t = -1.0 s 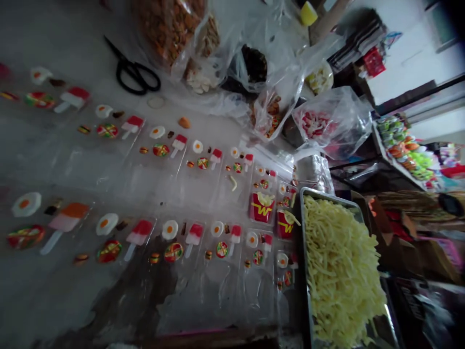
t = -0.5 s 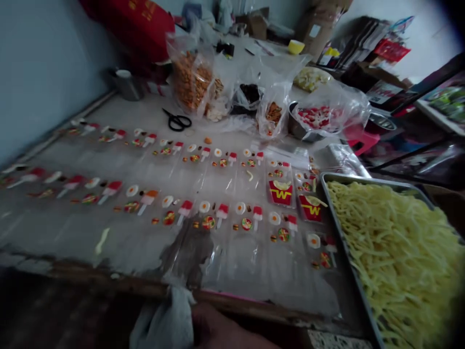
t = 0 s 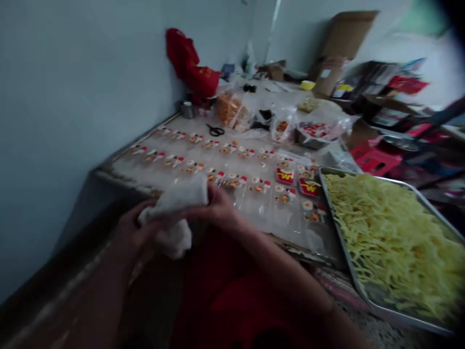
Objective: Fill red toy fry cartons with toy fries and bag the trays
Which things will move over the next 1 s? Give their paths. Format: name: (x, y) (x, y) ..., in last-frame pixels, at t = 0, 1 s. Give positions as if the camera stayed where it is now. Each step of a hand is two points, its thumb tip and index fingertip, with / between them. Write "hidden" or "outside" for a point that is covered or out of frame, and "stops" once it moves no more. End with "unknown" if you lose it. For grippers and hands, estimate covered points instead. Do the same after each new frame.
white cloth: (174, 213) (192, 260)
right hand: (182, 218)/(184, 200) (212, 233)/(197, 232)

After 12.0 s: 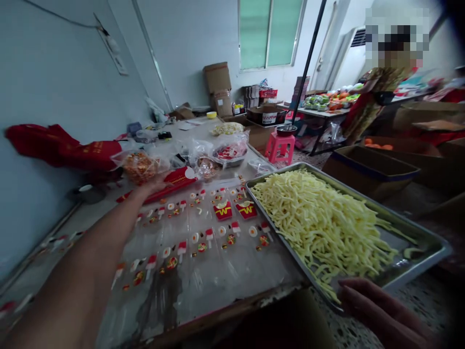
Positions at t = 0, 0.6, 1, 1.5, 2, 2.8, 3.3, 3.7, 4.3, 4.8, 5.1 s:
long stack of red fry cartons: hidden (207, 197) (224, 186) (229, 182) stops
red toy fry carton: hidden hidden hidden hidden (271, 171) (187, 243) (174, 240) (219, 263) (339, 302) stops
right hand: (340, 289)/(333, 284) (232, 192)/(234, 191) unknown

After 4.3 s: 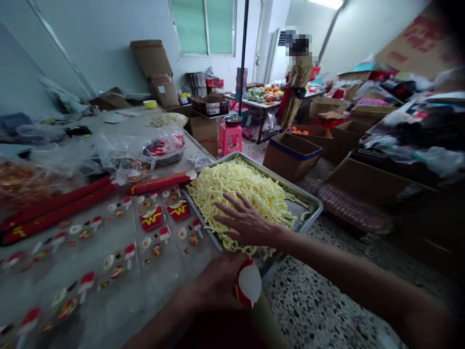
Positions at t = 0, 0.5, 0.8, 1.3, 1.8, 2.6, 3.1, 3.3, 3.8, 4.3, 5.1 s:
red toy fry carton: (248, 283) (249, 281) (249, 280) (240, 283) (188, 289) (190, 267) (230, 222) (234, 217) (222, 220) (215, 230) (223, 216)
small bunch of yellow toy fries: hidden hidden hidden hidden hidden (238, 247) (229, 213) (233, 212) (223, 218) (216, 229) (215, 222)
left hand: (250, 311)/(252, 268) (252, 315)/(250, 268) (256, 314)/(251, 269) (240, 296)/(245, 260) (192, 298)/(188, 268) (200, 282)/(191, 248) (234, 234)/(223, 217) (244, 227)/(231, 208) (234, 230)/(217, 209) (225, 242)/(211, 219) (234, 222)/(221, 204)
right hand: (228, 232)/(213, 218) (223, 218)/(212, 208) (222, 209)/(212, 200) (232, 216)/(222, 211) (262, 225)/(254, 226) (230, 243)/(233, 246) (232, 215)/(234, 218) (234, 213)/(238, 218) (256, 237)/(249, 234) (252, 232)/(249, 228) (222, 215)/(219, 215)

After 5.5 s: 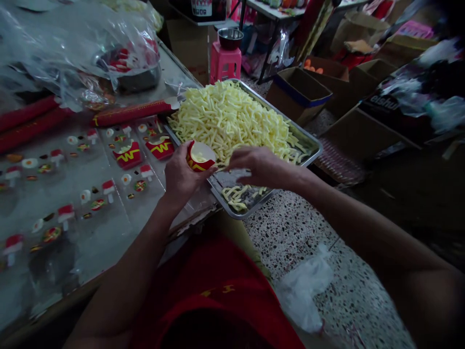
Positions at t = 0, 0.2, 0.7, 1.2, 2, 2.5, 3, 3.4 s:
long stack of red fry cartons: (132, 112) (132, 112) (132, 112) (132, 112) (132, 112) (132, 115) (123, 111) (114, 113)
red toy fry carton: (201, 157) (201, 163) (198, 180) (125, 182) (80, 174) (84, 173) hidden hidden
red toy fry carton: hidden hidden hidden hidden hidden hidden (158, 98) (171, 85)
small bunch of yellow toy fries: (199, 155) (200, 161) (165, 171) (131, 180) hidden hidden hidden hidden
left hand: (216, 168)/(194, 141) (215, 178)/(195, 148) (207, 186)/(198, 171) (161, 184)/(125, 165) (100, 186)/(85, 155) (126, 128)/(120, 115) (172, 120)/(165, 91) (175, 123)/(170, 81)
right hand: (233, 178)/(221, 173) (238, 195)/(236, 196) (200, 177)/(201, 184) (137, 189)/(133, 187) (84, 168)/(89, 170) (156, 98)/(164, 97) (157, 101)/(161, 105) (184, 87)/(183, 89)

